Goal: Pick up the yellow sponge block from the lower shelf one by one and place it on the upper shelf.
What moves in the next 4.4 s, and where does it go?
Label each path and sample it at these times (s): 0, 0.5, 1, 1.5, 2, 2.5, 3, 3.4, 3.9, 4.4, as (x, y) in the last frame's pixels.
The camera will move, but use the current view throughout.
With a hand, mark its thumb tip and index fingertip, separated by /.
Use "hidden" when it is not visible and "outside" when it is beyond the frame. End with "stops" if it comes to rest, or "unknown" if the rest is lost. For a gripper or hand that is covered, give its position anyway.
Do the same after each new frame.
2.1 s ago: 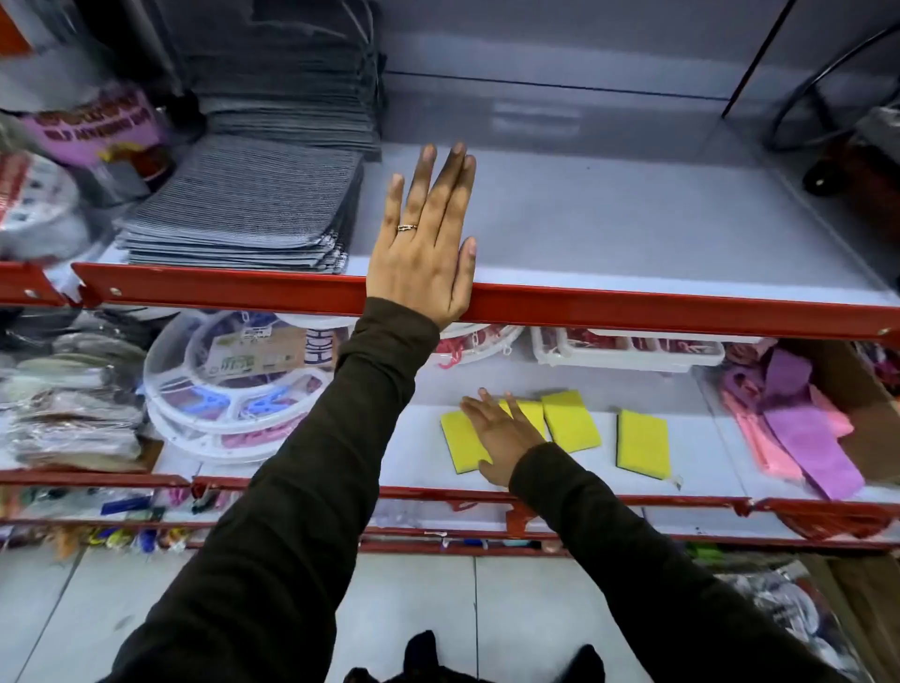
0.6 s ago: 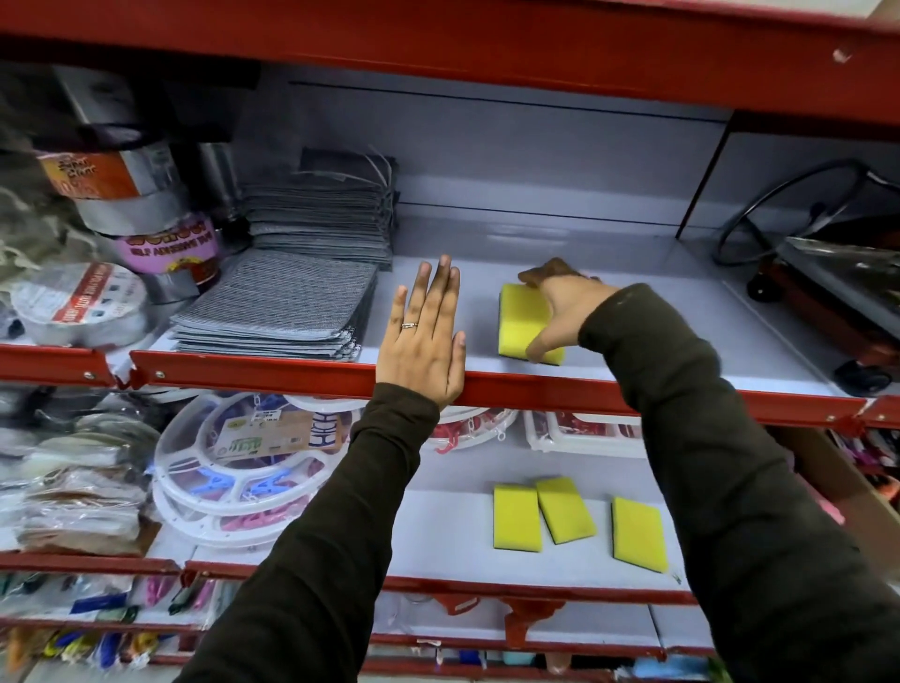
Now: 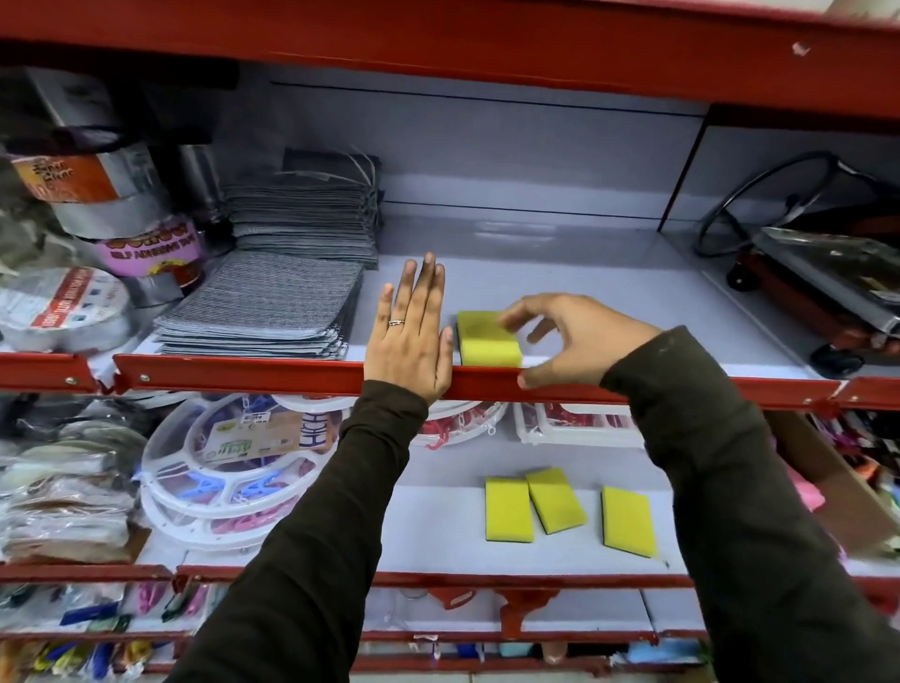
yellow sponge block: (509, 510) (506, 506) (499, 504) (515, 455) (569, 324) (550, 339) stops
yellow sponge block: (555, 500) (555, 500) (555, 500) (555, 500) (555, 500) (555, 500) (555, 500) (549, 501) (540, 510) (573, 435)
right hand: (519, 392)/(500, 336) (514, 536)/(510, 459) (503, 541)/(498, 462) (518, 499)/(491, 398) (568, 358)/(554, 284) (558, 365)/(539, 295) (564, 496)/(543, 437) (556, 488)/(531, 456) (534, 543)/(534, 472) (565, 466)/(567, 381)

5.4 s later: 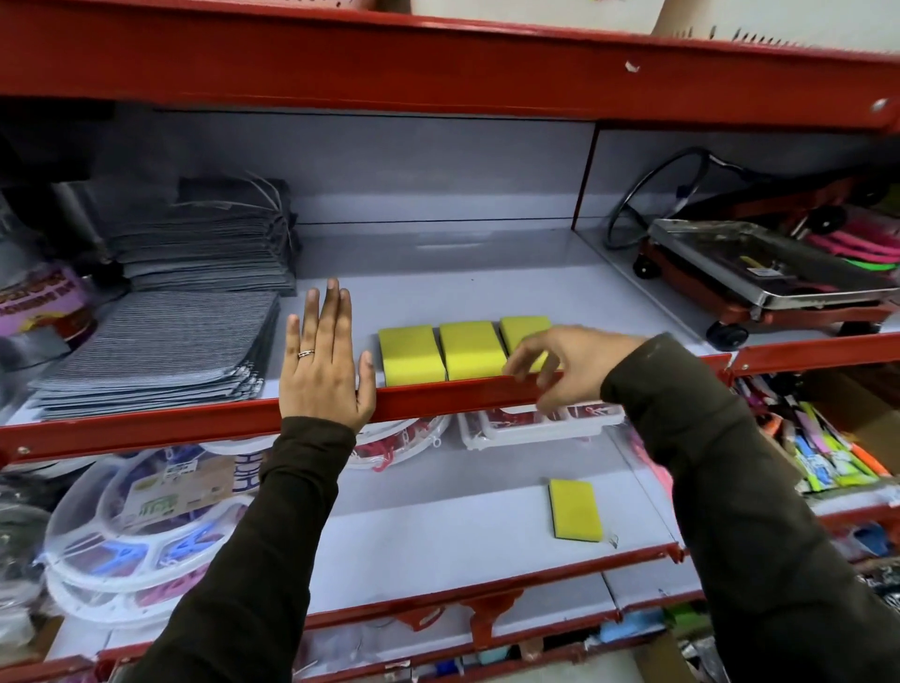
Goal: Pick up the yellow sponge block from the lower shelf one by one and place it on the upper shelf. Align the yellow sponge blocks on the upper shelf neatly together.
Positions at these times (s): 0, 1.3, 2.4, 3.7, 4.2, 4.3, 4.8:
yellow sponge block: (575, 510) (536, 502) (593, 340) (597, 343) (602, 339) (604, 336) (589, 341)
left hand: (362, 348)/(333, 289) (366, 350)/(336, 290) (364, 354)/(341, 294) (409, 395)/(411, 381) (560, 375)/(539, 357) (569, 379)/(543, 359) (552, 392)/(528, 379)
right hand: (539, 419)/(511, 385) (534, 528)/(528, 461) (594, 359)/(571, 294) (490, 412)/(461, 364) (599, 388)/(580, 341) (601, 392)/(580, 344) (591, 401)/(559, 352)

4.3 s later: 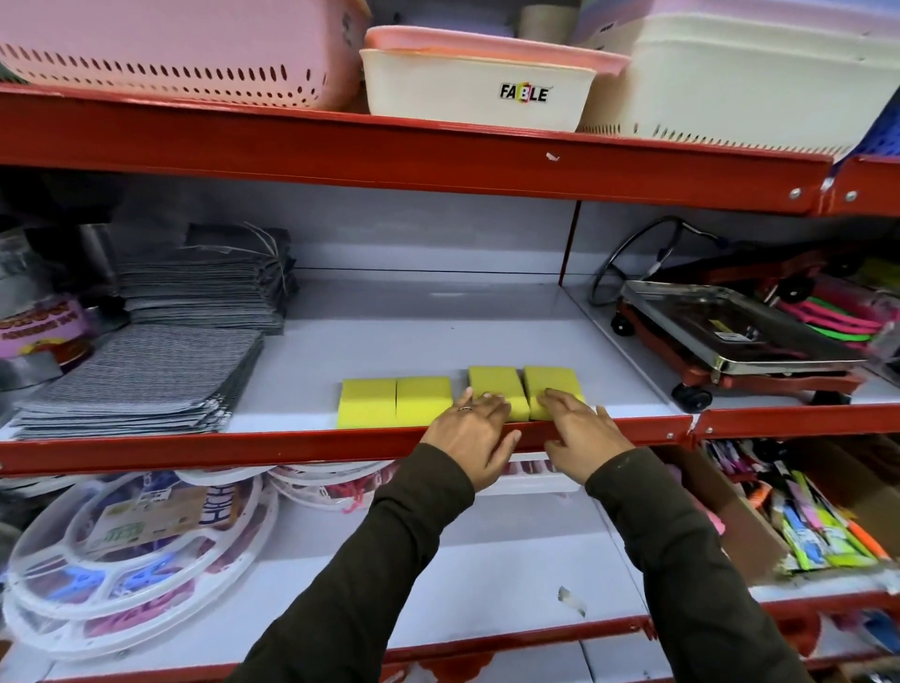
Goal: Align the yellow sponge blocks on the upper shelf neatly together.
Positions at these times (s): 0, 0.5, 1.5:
yellow sponge block: (498, 391) (482, 397) (481, 399)
yellow sponge block: (554, 390) (537, 394) (533, 397)
left hand: (516, 430)/(501, 409) (500, 442)/(484, 428) (440, 425)/(431, 411)
right hand: (552, 445)/(538, 396) (541, 454)/(514, 403) (532, 459)/(503, 412)

